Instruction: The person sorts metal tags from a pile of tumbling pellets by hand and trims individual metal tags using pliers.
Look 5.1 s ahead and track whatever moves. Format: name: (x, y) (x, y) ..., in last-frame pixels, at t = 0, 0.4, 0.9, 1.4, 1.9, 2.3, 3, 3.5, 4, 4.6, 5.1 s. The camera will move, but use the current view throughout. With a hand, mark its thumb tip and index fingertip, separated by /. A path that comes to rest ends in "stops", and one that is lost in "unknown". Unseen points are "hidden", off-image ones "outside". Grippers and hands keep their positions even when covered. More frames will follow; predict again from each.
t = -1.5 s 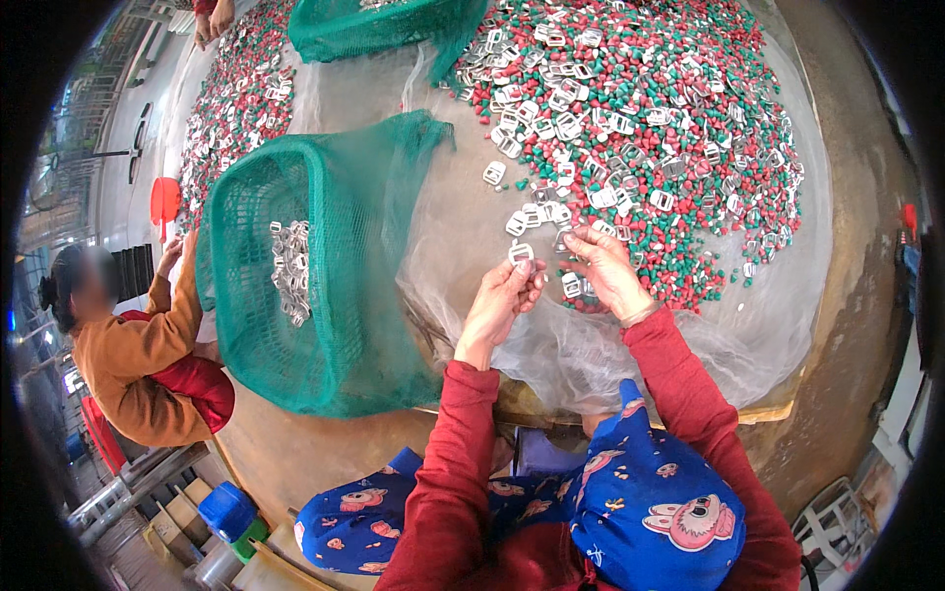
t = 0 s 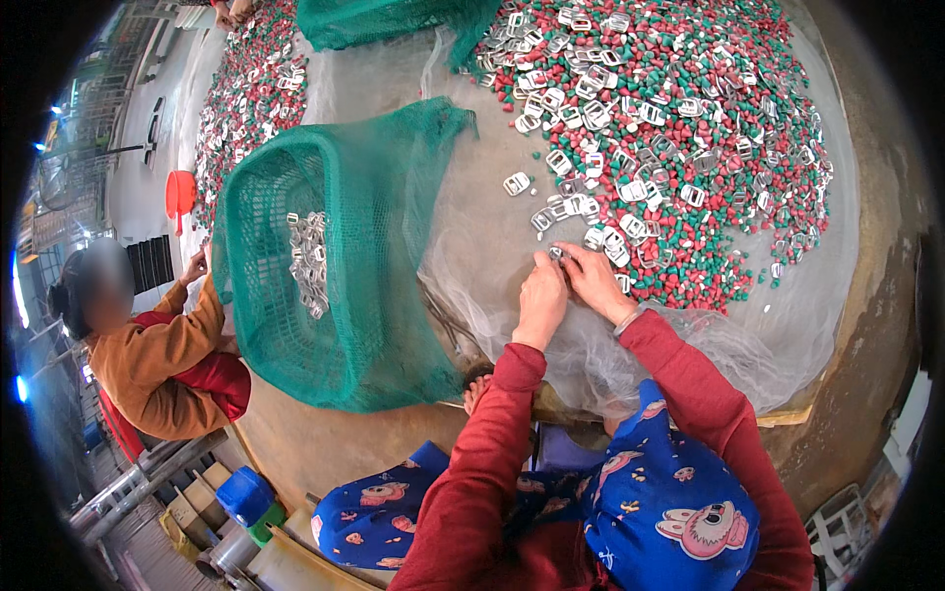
silver metal tag: (552, 254) (543, 250) (518, 255) (551, 269) (552, 260) (556, 260) hidden hidden hidden (510, 286) (517, 281)
left hand: (557, 264)/(548, 266) (561, 266)/(547, 261) (523, 256)/(526, 261) (554, 273)/(548, 275) (556, 268)/(547, 269) (561, 271)/(552, 272) (570, 271)/(561, 267) (558, 265)/(550, 263) (566, 271)/(556, 267) (521, 281)/(515, 285) (519, 277)/(529, 277)
right hand: (569, 259)/(560, 244) (565, 261)/(556, 244) (576, 256)/(562, 244) (571, 251)/(575, 242) (573, 256)/(567, 241) (572, 260)/(567, 243) (568, 267)/(570, 251) (570, 258)/(561, 242) (565, 265)/(562, 249) (531, 238)/(517, 209) (555, 210)/(542, 192)

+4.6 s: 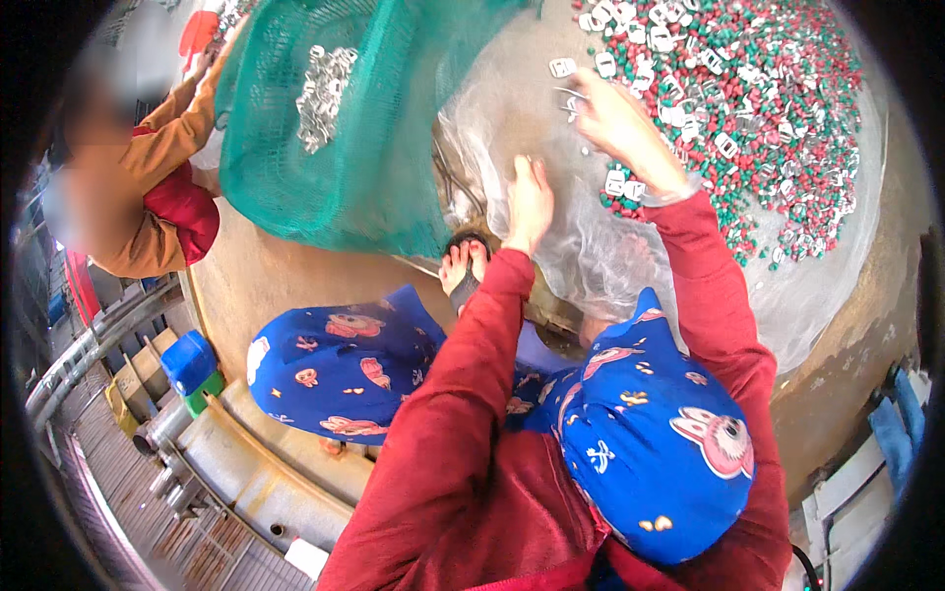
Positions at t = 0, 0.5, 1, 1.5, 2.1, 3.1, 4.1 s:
silver metal tag: (527, 160) (536, 156) (570, 152) (561, 168) hidden (552, 169) hidden
silver metal tag: hidden (584, 108) (587, 154) (574, 168) stops
left hand: (540, 158)/(532, 161) (541, 151)/(549, 157) (570, 156)/(562, 156) (563, 172)/(556, 174) (574, 180)/(565, 176) (552, 173)/(550, 178) (565, 178)/(559, 178)
right hand: (576, 102)/(572, 73) (593, 108)/(586, 87) (589, 157)/(587, 143) (586, 167)/(584, 156) stops

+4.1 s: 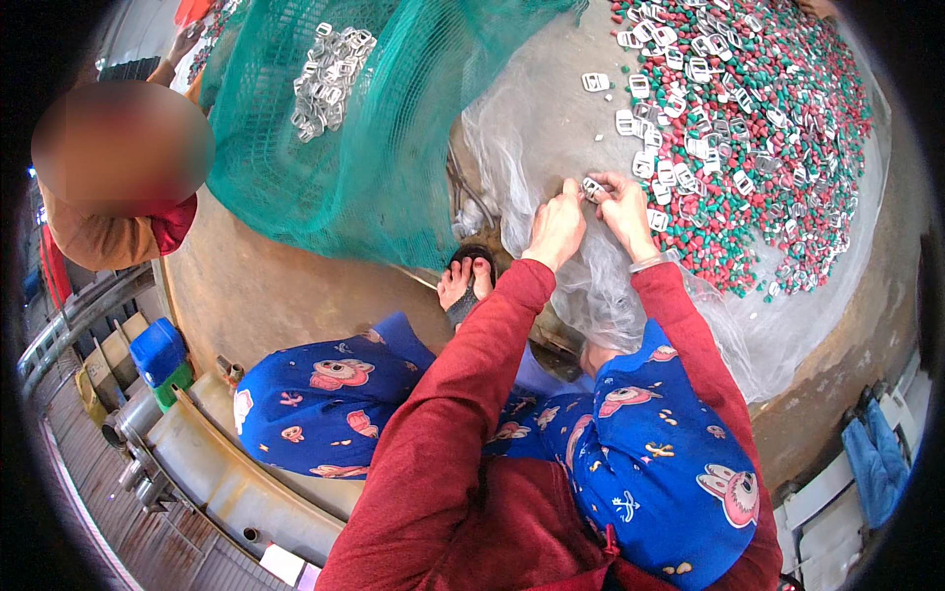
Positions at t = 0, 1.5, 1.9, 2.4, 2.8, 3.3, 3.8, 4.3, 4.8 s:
metal pliers: (464, 189) hidden hidden (450, 194) (588, 273) (682, 258) (667, 267) (631, 244) (571, 220)
silver metal tag: (592, 188) (667, 197) (652, 222) (702, 192) (710, 201) (716, 205) (680, 228) (670, 202) hidden
left hand: (580, 196)/(572, 196) (479, 172)/(490, 168) (468, 177)/(456, 153) (454, 208)/(435, 196) (604, 258)/(608, 196) (690, 253)/(687, 225) (659, 245)/(657, 231) (656, 227)/(650, 219) (605, 213)/(584, 216)
right hand: (596, 192)/(592, 177) (682, 204)/(677, 180) (676, 209)/(666, 185) (733, 186)/(711, 159) (738, 193)/(715, 174) (735, 212)/(720, 188) (692, 215)/(690, 200) (682, 205)/(675, 187) (687, 194)/(677, 199)

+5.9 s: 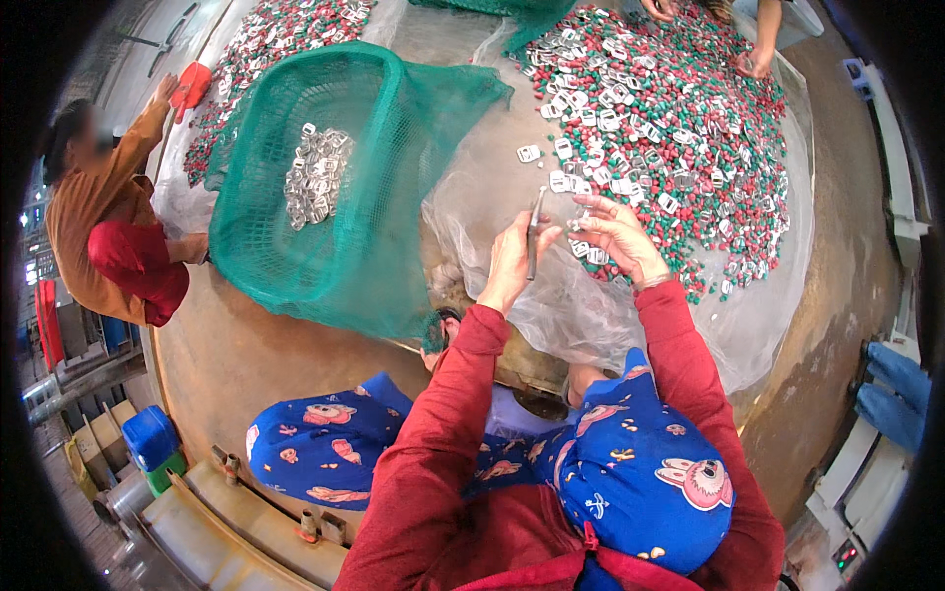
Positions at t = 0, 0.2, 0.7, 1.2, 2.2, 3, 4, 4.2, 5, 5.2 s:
metal pliers: (533, 232) (563, 244) (575, 265) (555, 258) (541, 226) (558, 247) (573, 234) (578, 235) (573, 277) (566, 290)
silver metal tag: (576, 225) (585, 224) (587, 236) (573, 242) (617, 199) (580, 211) (584, 210) (590, 210) (605, 234) (592, 252)
left hand: (555, 230)/(543, 221) (581, 245)/(572, 228) (585, 265)/(575, 237) (573, 270)/(561, 229) (556, 218)/(533, 213) (564, 244)/(551, 225) (574, 237)/(562, 231) (581, 236)/(566, 232) (580, 269)/(567, 263) (577, 281)/(566, 272)
right hand: (584, 221)/(578, 200) (597, 231)/(585, 207) (590, 248)/(580, 231) (590, 240)/(580, 234) (614, 198)/(615, 190) (595, 195)/(584, 192) (586, 206)/(580, 204) (593, 201)/(586, 202) (608, 228)/(605, 229) (610, 237)/(604, 241)

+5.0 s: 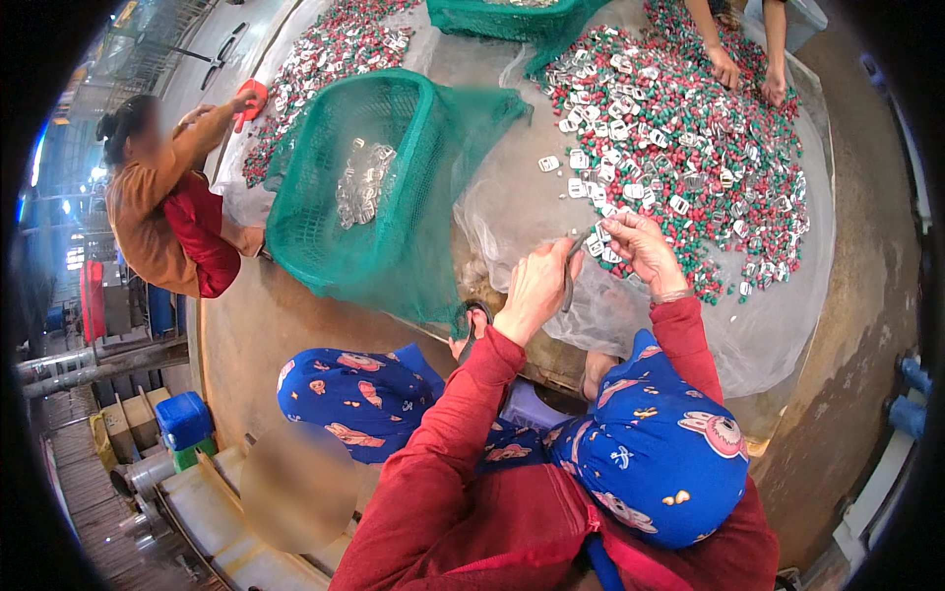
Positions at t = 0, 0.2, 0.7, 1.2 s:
silver metal tag: (602, 230) (589, 245) stops
right hand: (604, 224)/(603, 226) (603, 230)/(599, 235) (587, 229)/(582, 239) (587, 231)/(579, 244)

